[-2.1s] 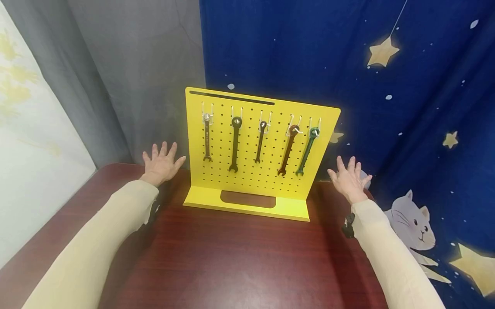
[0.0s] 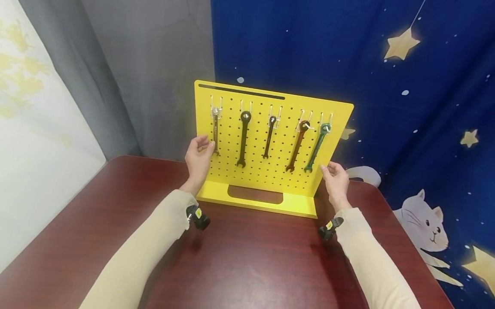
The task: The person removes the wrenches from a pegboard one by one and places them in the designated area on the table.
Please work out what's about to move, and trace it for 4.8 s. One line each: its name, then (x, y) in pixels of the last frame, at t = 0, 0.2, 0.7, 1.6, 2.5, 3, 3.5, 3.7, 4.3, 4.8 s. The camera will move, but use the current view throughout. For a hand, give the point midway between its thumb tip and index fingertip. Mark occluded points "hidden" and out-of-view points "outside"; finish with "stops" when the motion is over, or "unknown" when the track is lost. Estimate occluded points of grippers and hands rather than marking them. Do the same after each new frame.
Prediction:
silver wrench: (216, 133) (216, 133) (216, 133) (216, 132) (218, 136) (220, 137) (220, 137) (220, 137) (200, 147) (185, 165)
left hand: (205, 140) (207, 135) (211, 133) (212, 134) (213, 136) (216, 138) (217, 138) (216, 138) (196, 148) (180, 164)

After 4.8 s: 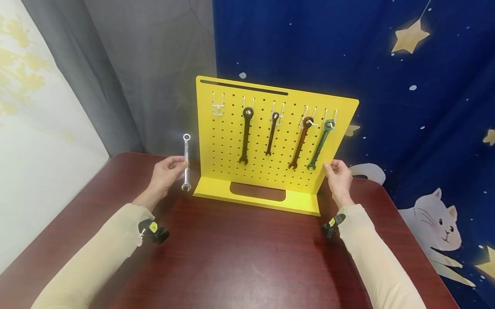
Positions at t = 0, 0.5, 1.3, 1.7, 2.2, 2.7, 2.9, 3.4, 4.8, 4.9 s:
silver wrench: (186, 162) (176, 176) (174, 184) stops
left hand: (182, 162) (171, 175) (169, 184) (170, 185) (170, 185) (169, 186) (168, 186) (168, 187) (176, 173) (182, 170)

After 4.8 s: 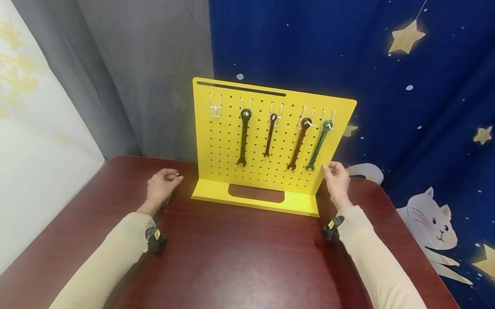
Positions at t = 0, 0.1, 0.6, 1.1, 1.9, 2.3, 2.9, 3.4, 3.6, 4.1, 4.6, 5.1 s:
left hand: (174, 175) (180, 173) (206, 166) (223, 158) (233, 148) (235, 147) stops

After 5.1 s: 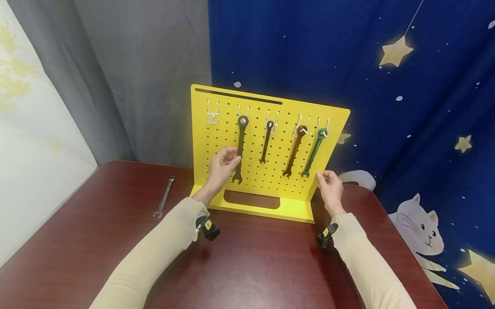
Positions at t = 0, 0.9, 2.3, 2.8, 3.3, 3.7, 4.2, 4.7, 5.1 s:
large black wrench: (240, 149) (241, 150) (244, 152) (244, 152) (244, 153) (240, 153) (226, 162) (211, 172) (197, 177)
left hand: (235, 154) (236, 155) (240, 157) (240, 157) (240, 158) (236, 159) (222, 166) (207, 175) (192, 182)

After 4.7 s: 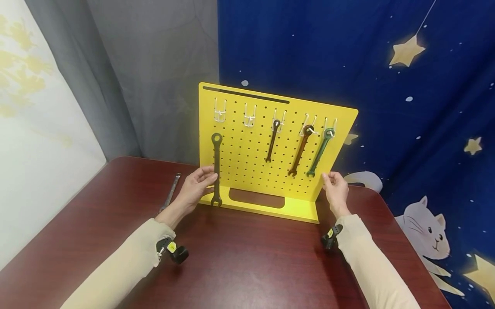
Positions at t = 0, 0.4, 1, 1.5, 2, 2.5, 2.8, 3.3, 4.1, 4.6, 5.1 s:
large black wrench: (217, 170) (203, 175) (178, 184) (168, 188) (161, 189) (159, 192) stops
left hand: (212, 173) (198, 179) (173, 184) (161, 187) (155, 190) (152, 193) (152, 193) (153, 195) stops

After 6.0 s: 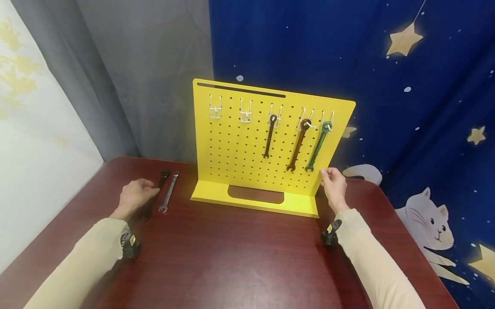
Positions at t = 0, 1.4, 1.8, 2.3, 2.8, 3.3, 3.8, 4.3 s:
left hand: (151, 188) (236, 160) (247, 156) (257, 149) (263, 145) (266, 144) stops

